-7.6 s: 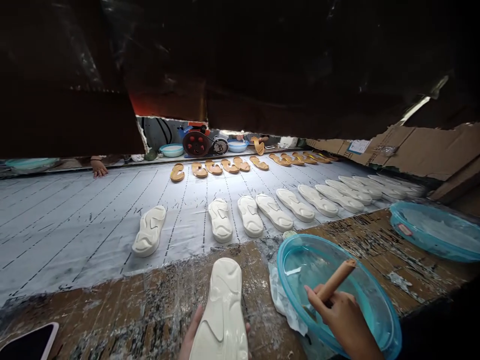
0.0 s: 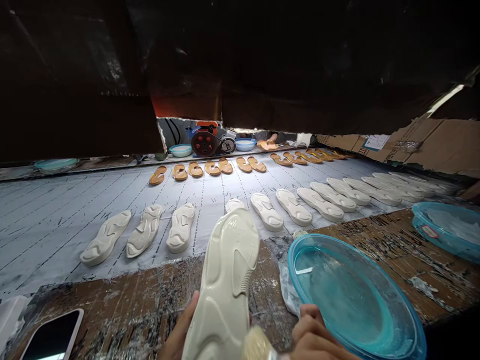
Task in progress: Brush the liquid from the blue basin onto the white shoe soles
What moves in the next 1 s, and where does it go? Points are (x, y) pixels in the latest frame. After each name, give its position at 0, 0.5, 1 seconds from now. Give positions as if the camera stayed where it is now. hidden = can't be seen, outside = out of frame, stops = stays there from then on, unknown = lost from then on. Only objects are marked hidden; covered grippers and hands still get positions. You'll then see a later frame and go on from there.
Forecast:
white shoe sole: hidden (225, 280) (219, 268)

